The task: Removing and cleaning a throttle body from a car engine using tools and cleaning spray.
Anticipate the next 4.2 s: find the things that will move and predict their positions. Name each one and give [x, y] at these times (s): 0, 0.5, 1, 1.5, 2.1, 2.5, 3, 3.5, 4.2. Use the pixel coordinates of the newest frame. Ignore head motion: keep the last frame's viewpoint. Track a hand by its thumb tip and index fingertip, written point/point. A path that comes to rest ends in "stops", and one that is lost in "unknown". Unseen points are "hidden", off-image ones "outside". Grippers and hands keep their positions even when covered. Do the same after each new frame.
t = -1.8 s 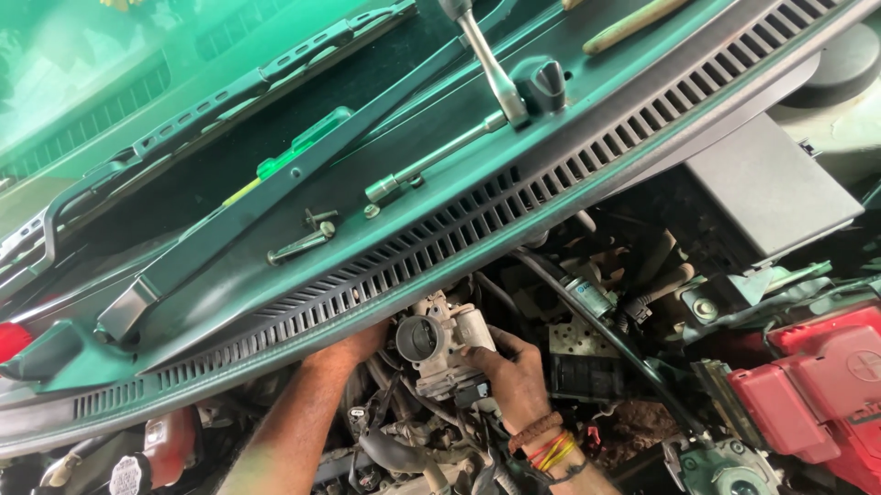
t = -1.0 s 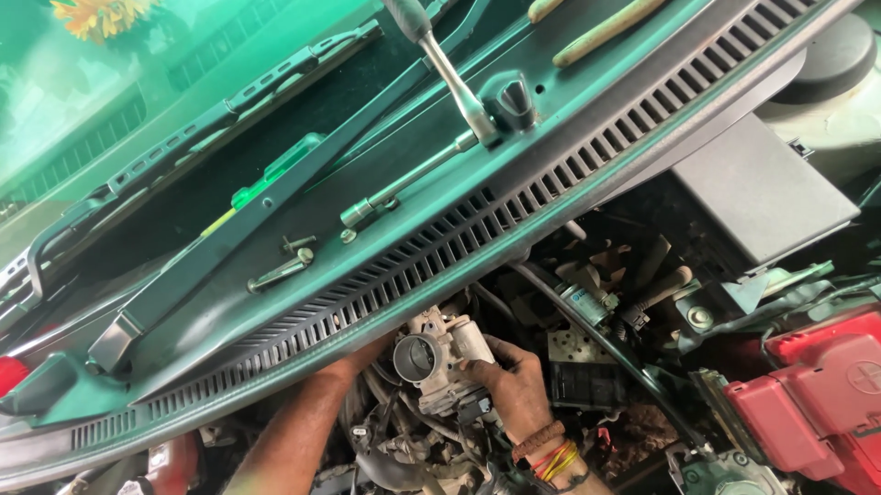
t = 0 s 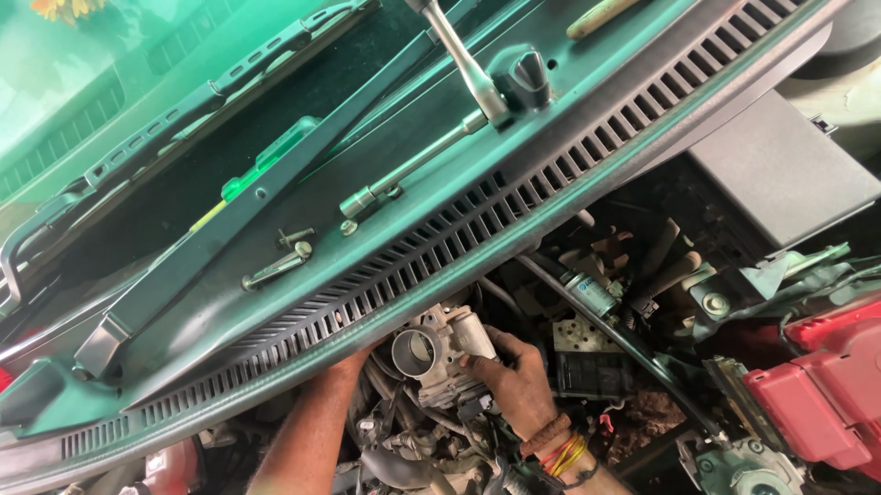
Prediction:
metal throttle body: [440, 357] [447, 349] [450, 354] [472, 355] [480, 359] [468, 365] [467, 360] [476, 352] [478, 357]
left hand: [377, 368]/[380, 354] [410, 334]/[413, 321] [425, 306]/[425, 293] [418, 361]/[413, 322] [414, 363]/[419, 333] [429, 373]/[427, 329] [463, 389]/[425, 316] [477, 373]/[444, 323] [481, 381]/[448, 316]
right hand: [465, 359]/[467, 334] [471, 352]/[469, 336] [480, 352]/[477, 336] [503, 356]/[496, 347] [510, 372]/[498, 360] [500, 364]/[493, 364] [495, 361]/[491, 349] [499, 354]/[493, 339] [500, 357]/[494, 338]

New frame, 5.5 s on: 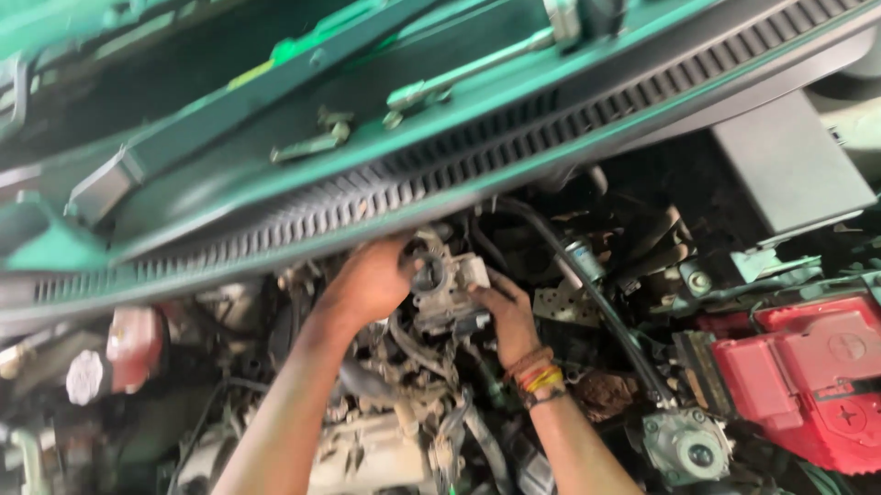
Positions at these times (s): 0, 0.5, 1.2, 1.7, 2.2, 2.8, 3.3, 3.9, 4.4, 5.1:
metal throttle body: [443, 289] [447, 304] [493, 269] [532, 252] [492, 276] [467, 273] [472, 268] [468, 264] [464, 269] [466, 272]
left hand: [414, 259]/[405, 233] [475, 459]/[477, 450] [496, 474]/[473, 440] unknown
right hand: [474, 288]/[470, 273] [469, 310]/[464, 284] [540, 317]/[508, 285] [547, 254]/[548, 249] [496, 279]/[494, 259] [478, 281]/[466, 264] [487, 282]/[479, 275] [481, 280]/[482, 258] [467, 296]/[456, 256] [469, 288]/[480, 242]

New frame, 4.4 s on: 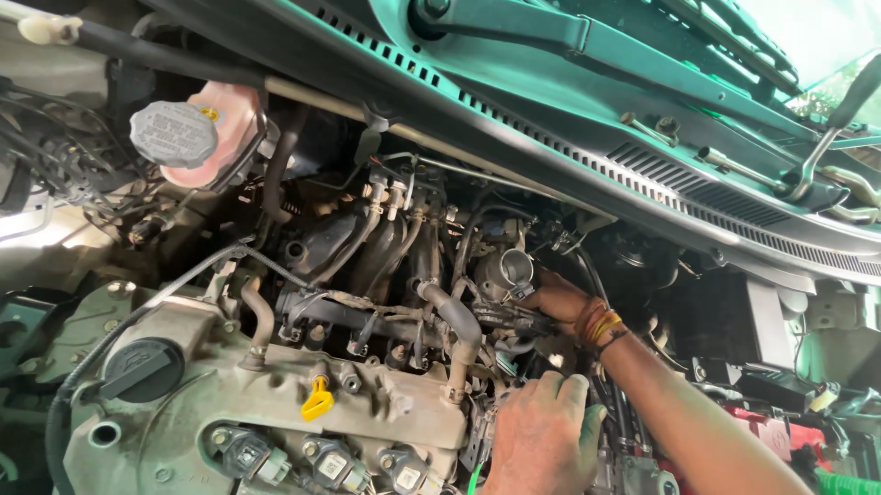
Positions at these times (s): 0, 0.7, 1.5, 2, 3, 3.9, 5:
right hand: [511, 302]/[502, 269] [522, 297]/[529, 270] [502, 306]/[519, 290] [517, 265]/[517, 239] [492, 242]/[477, 232] [494, 244]/[487, 238] [762, 253]/[763, 241]

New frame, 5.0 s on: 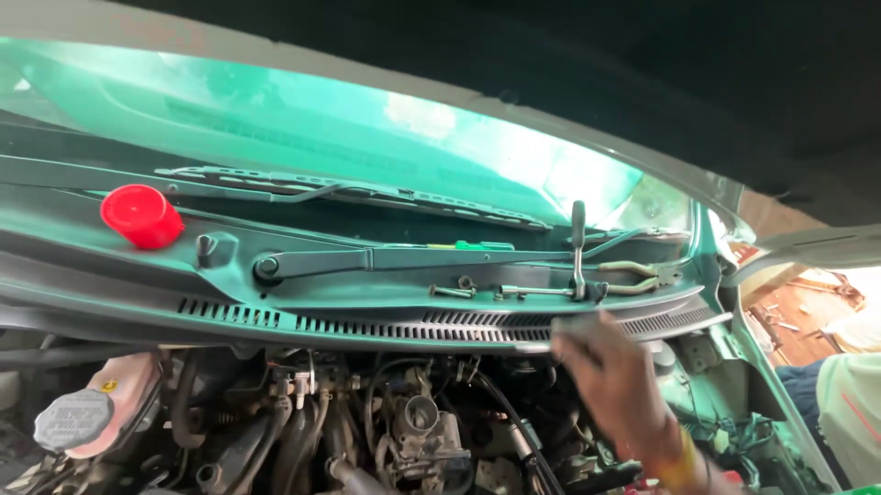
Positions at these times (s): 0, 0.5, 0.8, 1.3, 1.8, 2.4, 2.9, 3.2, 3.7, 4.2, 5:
small metal nut: [498, 297] [496, 292] [495, 290] [505, 359] [516, 432] hidden hidden hidden hidden hidden hidden
right hand: [551, 347]/[552, 337] [464, 272]/[485, 281] [498, 277]/[499, 275] [517, 293]/[512, 290] [533, 424]/[521, 425] [414, 384]/[413, 378] [412, 376]/[418, 375] stops

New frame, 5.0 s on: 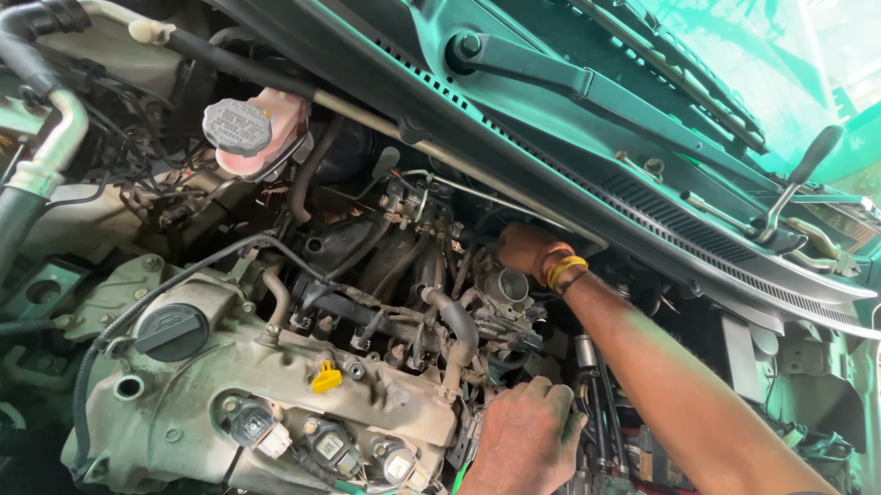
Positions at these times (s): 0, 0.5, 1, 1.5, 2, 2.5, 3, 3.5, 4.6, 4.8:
left hand: [581, 425]/[561, 413] [580, 426]/[561, 412] [580, 426]/[561, 412] [579, 429]/[561, 414] [581, 427]/[562, 412] [580, 430]/[561, 415] [583, 432]/[564, 416] [585, 433]/[564, 415] [579, 432]/[564, 407] [556, 437]/[545, 406]
right hand: [505, 255]/[505, 260] [506, 260]/[505, 265] [501, 255]/[504, 260] [502, 259]/[506, 264] [500, 259]/[501, 257] [503, 259]/[503, 259] [506, 257]/[504, 255] [505, 262]/[506, 258] [497, 282]/[506, 257] [619, 301]/[626, 289]

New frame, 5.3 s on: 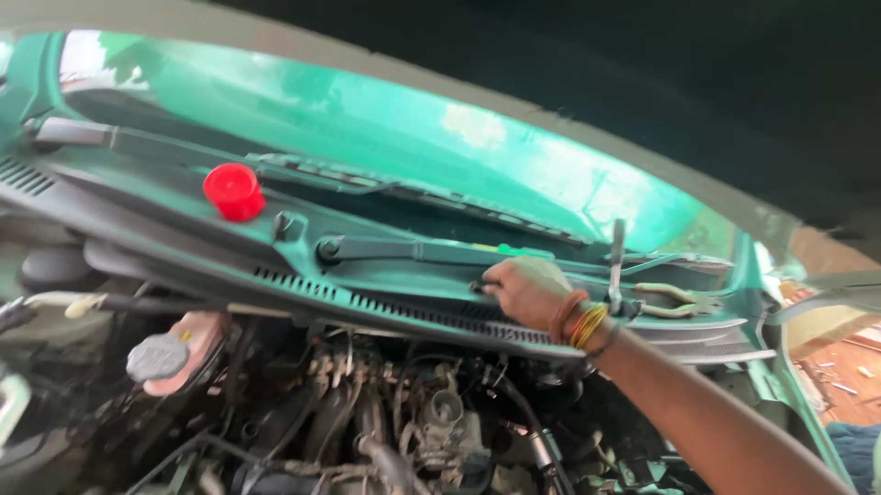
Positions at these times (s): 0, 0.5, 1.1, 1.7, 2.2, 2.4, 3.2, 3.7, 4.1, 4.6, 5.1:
long metal bolt: [480, 287] [501, 260] [521, 230] [516, 456] [484, 375] [484, 395] [473, 401] [482, 399] stops
long metal bolt: hidden [499, 264] [514, 239] [509, 469] [440, 430] [437, 428] [425, 428] [409, 422] [395, 434] [393, 427] [395, 426]
left hand: [526, 473]/[512, 446] outside/[510, 480] [502, 473]/[491, 461] [513, 482]/[508, 458] [452, 441]/[444, 426] [447, 438]/[439, 423] [435, 433]/[427, 424] [419, 430]/[409, 421] [401, 431]/[394, 431] stops
right hand: [486, 288]/[487, 282] [499, 266]/[496, 261] [520, 253]/[517, 252] [516, 459]/[506, 462] [475, 385]/[487, 363] [481, 394]/[480, 377] [460, 400]/[469, 397] [461, 399]/[469, 397] [466, 399]/[478, 395] [460, 400]/[478, 395] [456, 399]/[475, 402]

